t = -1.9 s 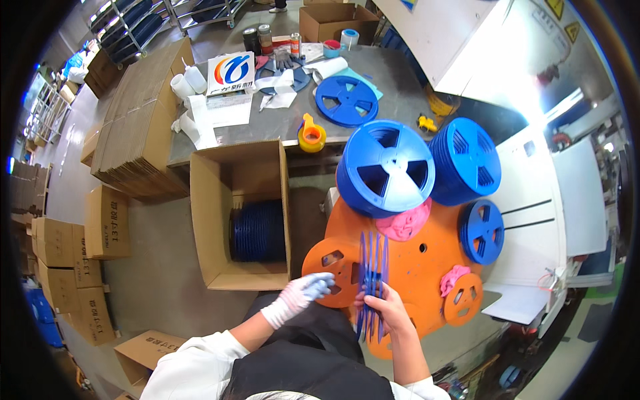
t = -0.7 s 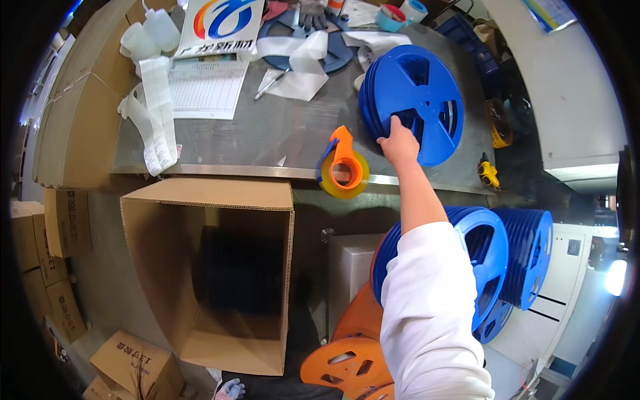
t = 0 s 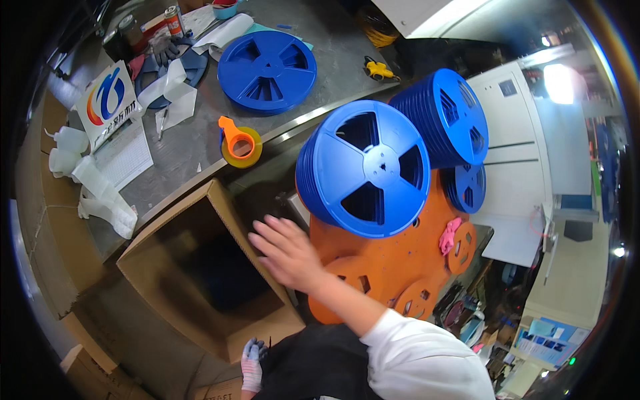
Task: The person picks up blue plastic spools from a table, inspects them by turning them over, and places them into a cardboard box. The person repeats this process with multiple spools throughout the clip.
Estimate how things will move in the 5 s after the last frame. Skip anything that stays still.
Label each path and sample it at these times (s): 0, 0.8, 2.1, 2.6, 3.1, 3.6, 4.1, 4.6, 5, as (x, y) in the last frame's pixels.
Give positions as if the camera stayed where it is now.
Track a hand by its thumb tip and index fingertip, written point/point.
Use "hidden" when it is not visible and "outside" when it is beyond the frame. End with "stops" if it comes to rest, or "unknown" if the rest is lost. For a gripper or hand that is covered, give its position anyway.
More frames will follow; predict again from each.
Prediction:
blue plastic spool: (375, 166) (374, 234) (376, 357) (405, 371) (365, 391) (369, 378) (366, 373) (360, 363) (363, 361)
left hand: (254, 347)/(253, 339) (240, 343)/(239, 332) (275, 355)/(289, 347) (312, 346)/(305, 322) (333, 379)/(380, 368) (347, 381)/(385, 359) (370, 374)/(342, 338) (366, 376)/(330, 344) (361, 387)/(329, 355)
right hand: (265, 252)/(259, 224) (355, 306)/(358, 292) (442, 363)/(435, 354) (430, 392)/(422, 376) outside outside outside (421, 379)/(409, 374) (433, 365)/(420, 362)

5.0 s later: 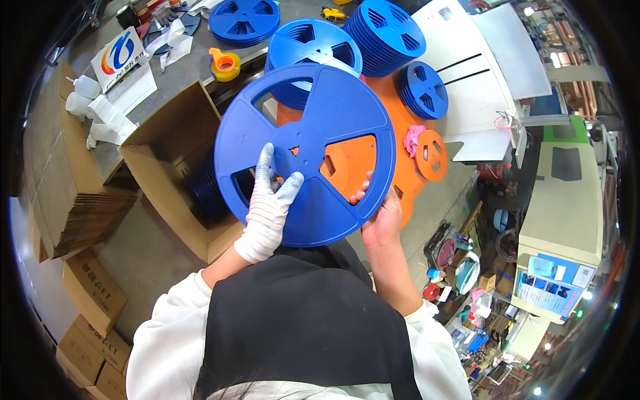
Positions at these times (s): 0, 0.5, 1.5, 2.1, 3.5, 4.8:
blue plastic spool: (302, 153) (310, 157) (309, 161) (308, 179) (313, 189) (311, 192)
left hand: (301, 176)/(272, 148) (276, 178)/(272, 157) (263, 145)/(224, 116) (287, 202)/(282, 167) (274, 196)/(274, 172) (295, 243)/(306, 227)
right hand: (385, 179)/(369, 174) (394, 180)/(379, 176) (391, 191)/(380, 188) (393, 209)/(381, 208) (392, 216)/(383, 214) (392, 220)/(378, 218)

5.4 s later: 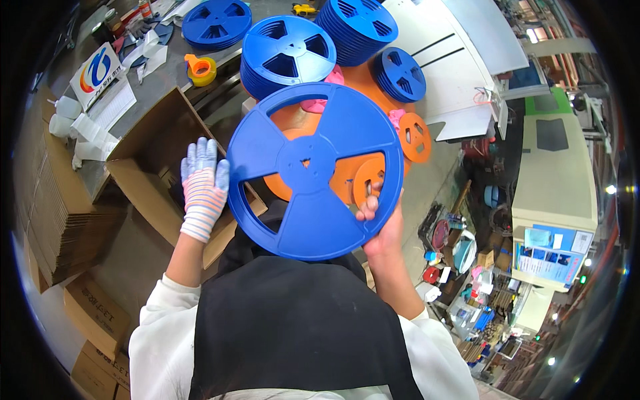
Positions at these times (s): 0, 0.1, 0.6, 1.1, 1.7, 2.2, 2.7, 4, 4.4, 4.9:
blue plastic spool: (309, 166) (312, 158) (298, 151) (291, 162) (264, 168) (231, 134) (214, 147) (164, 200) (167, 209) hidden
left hand: (227, 164)/(214, 141) (224, 169)/(214, 147) (287, 177)/(286, 156) (248, 165)/(261, 153) (224, 143)/(233, 155) (153, 190)/(163, 178) (210, 184)/(200, 169) (168, 214)/(177, 193) (168, 223)/(172, 222) (203, 247)/(203, 248)
right hand: (402, 188)/(375, 186) (403, 183)/(376, 179) (317, 174)/(308, 161) (285, 170)/(290, 162) (241, 199)/(252, 184) (332, 136)/(311, 131) (283, 152)/(262, 145) (301, 131)/(293, 127) (307, 134)/(302, 130) (287, 98)/(283, 78)

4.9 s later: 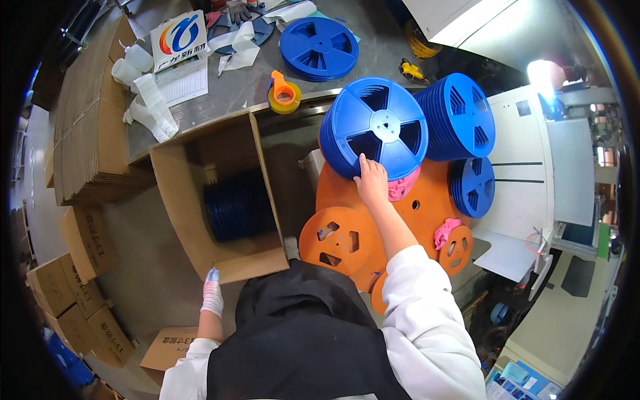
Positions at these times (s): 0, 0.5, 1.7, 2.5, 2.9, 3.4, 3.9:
blue plastic spool: (382, 126) (367, 191) (303, 249) (280, 261) (277, 263) (325, 292) (329, 301)
left hand: (215, 269)/(215, 266) (241, 226)/(245, 218) (200, 228)/(211, 212) (357, 327)/(365, 299) (348, 320)/(348, 287) (288, 277)/(289, 242) (289, 281)/(289, 244)
right hand: (357, 178)/(362, 156) (443, 224)/(423, 220) (388, 279)/(375, 272) (378, 288)/(358, 275) (367, 300)/(347, 281) (322, 308)/(333, 285) (315, 307)/(325, 286)

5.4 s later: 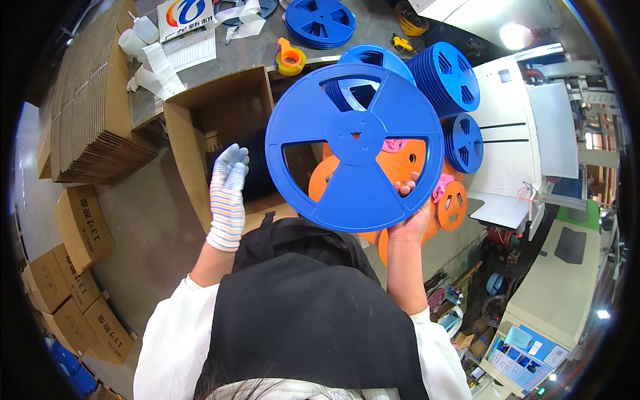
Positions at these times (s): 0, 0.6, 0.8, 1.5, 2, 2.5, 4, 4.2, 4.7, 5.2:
blue plastic spool: (356, 141) (272, 143) (264, 141) (275, 163) (278, 171) (281, 173) (199, 181) (194, 187) (227, 156) (220, 171)
left hand: (237, 164)/(235, 147) (250, 158)/(298, 144) (239, 158)/(287, 142) (252, 183)/(278, 164) (255, 192)/(288, 175) (260, 195)/(291, 181) (204, 191)/(212, 181) (202, 194)/(197, 185) (239, 176)/(212, 151) (219, 180)/(208, 174)
right hand: (425, 183)/(415, 177) (406, 191)/(408, 159) (421, 182)/(415, 163) (284, 207)/(274, 175) (301, 209)/(295, 178) (303, 196)/(303, 166) (360, 181)/(361, 166) (359, 188)/(360, 175) (358, 180)/(358, 167) (358, 178)/(361, 165)

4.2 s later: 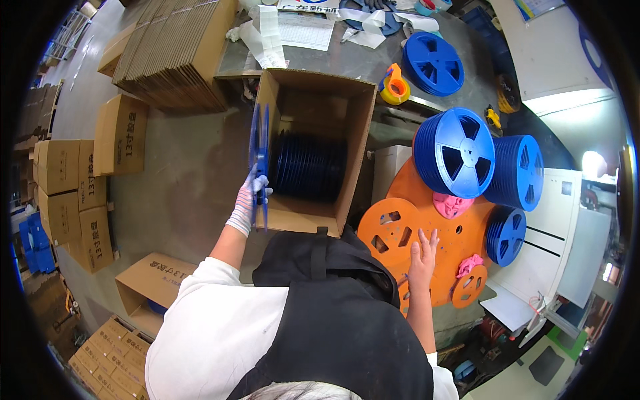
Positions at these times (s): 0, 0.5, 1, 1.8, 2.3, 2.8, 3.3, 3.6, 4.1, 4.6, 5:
blue plastic spool: (260, 166) (313, 157) (289, 162) hidden hidden hidden hidden hidden hidden hidden hidden
blue plastic spool: (466, 152) (466, 152) (466, 152) (461, 181) (408, 199) (398, 204) (414, 213) (415, 212) (398, 216) (413, 196) (427, 218)
blue plastic spool: hidden hidden hidden hidden (468, 154) (468, 154) (468, 154) (468, 154) (468, 154) (469, 152) (503, 176)
left hand: (267, 178)/(263, 165) (316, 182)/(301, 145) (286, 171)/(276, 159) (332, 185)/(332, 173) (326, 170)/(325, 151) (313, 178)/(311, 153) (321, 187)/(317, 162) (329, 185)/(325, 161) (339, 202)/(326, 179) (349, 199)/(336, 173) (356, 215)/(353, 194)
right hand: (414, 243)/(419, 231) (417, 235)/(420, 223) (415, 232)/(421, 221) (494, 219)/(482, 210) (458, 254)/(451, 246) (458, 260)/(444, 247) (460, 271)/(462, 268) (457, 270)/(458, 265) (422, 246)/(436, 243) (433, 181)/(443, 169) (513, 225)/(506, 212)

